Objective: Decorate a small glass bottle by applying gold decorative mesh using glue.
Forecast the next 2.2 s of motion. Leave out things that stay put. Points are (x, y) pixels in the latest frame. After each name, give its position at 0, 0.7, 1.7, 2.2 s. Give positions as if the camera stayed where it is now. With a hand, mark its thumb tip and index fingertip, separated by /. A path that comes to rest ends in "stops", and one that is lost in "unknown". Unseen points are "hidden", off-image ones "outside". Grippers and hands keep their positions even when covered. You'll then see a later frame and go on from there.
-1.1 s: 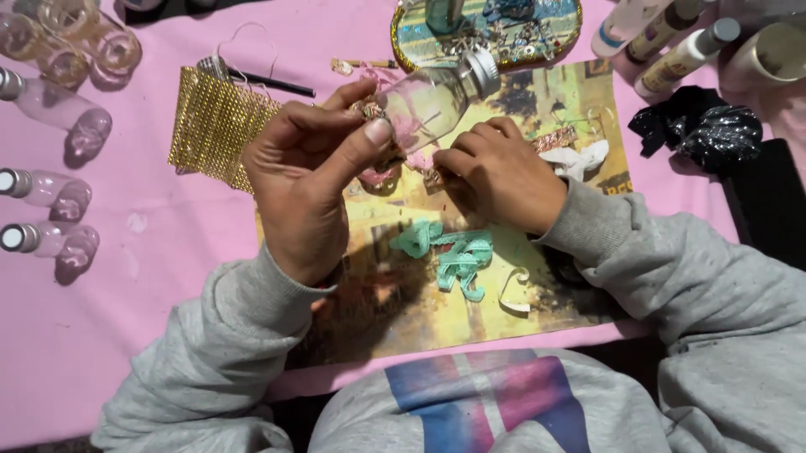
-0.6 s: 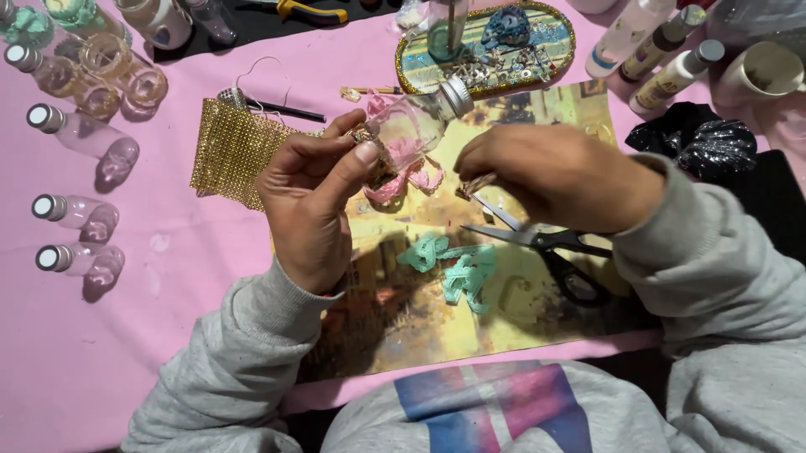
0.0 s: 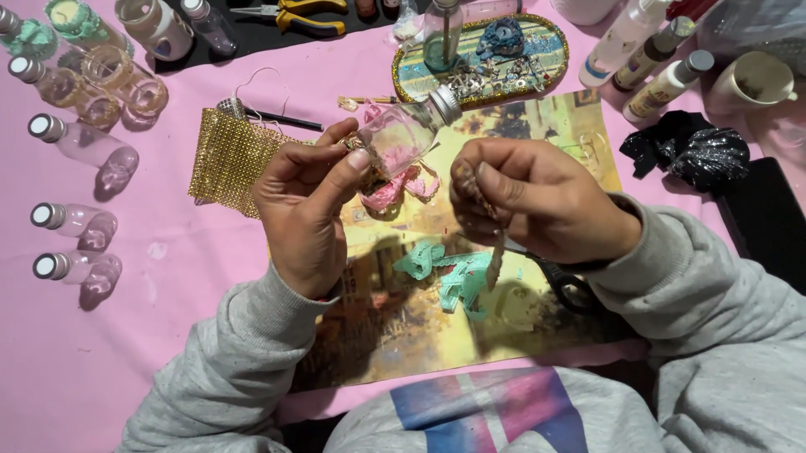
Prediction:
brown patterned ribbon strip: (485, 209) (438, 186) (459, 202) (466, 193)
left hand: (356, 163)/(339, 154) (367, 165)/(351, 177) (364, 166)/(348, 175) (354, 166)/(339, 162)
right hand: (489, 170)/(462, 189) (446, 205)/(450, 182) (460, 181)/(452, 176) (470, 182)/(464, 164)

